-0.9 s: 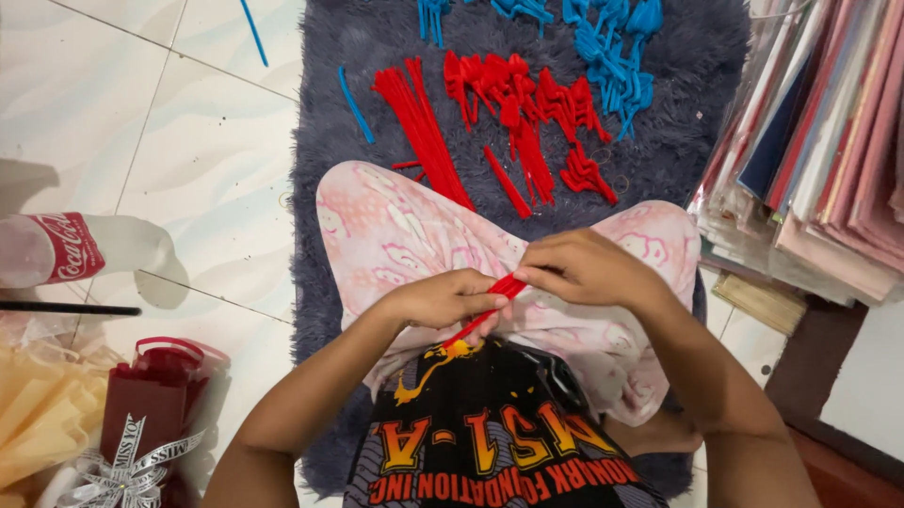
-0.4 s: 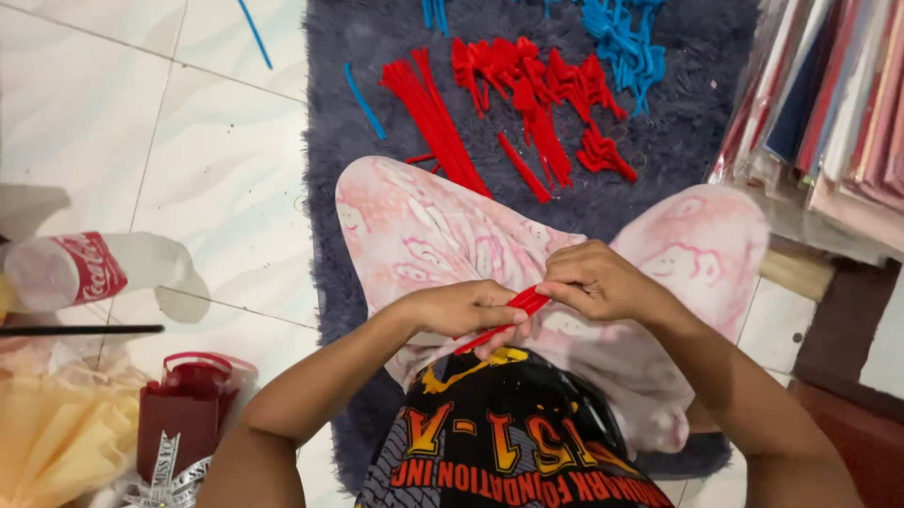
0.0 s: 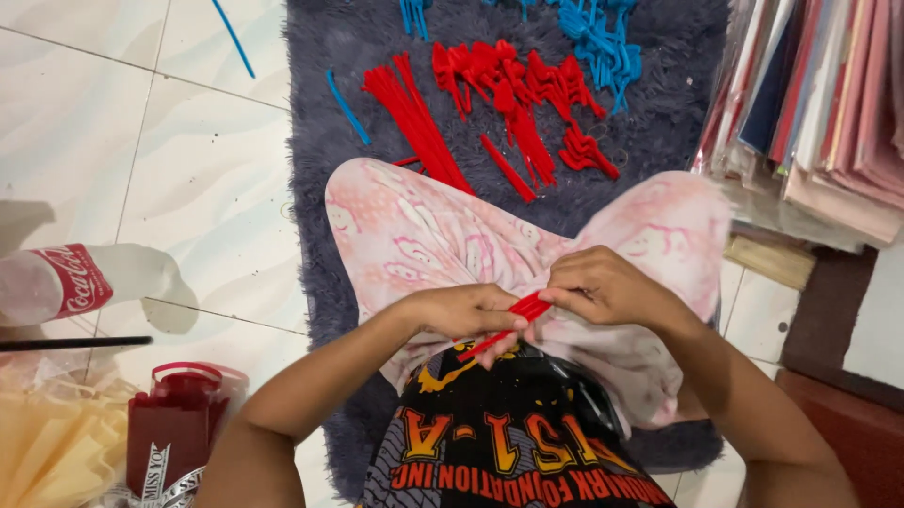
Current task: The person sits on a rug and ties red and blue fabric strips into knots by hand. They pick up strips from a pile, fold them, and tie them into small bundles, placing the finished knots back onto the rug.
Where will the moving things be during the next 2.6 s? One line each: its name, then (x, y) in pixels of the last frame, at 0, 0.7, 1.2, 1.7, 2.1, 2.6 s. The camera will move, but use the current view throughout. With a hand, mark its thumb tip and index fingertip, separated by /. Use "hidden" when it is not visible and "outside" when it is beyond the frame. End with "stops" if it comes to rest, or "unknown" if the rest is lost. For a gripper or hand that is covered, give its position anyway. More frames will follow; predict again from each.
bunch of red fuzzy strips: (527, 309) (557, 281) (555, 293) (549, 303) (543, 276) (553, 146)
left hand: (529, 320)/(513, 349) (551, 297)/(546, 319) (548, 308)/(547, 330) (535, 316)/(528, 339) (515, 287)/(504, 288) (586, 157)/(595, 159)
right hand: (543, 292)/(562, 305) (574, 269)/(595, 277) (572, 279)/(589, 287) (573, 293)/(585, 301) (571, 266)/(582, 277) (577, 178)/(566, 219)

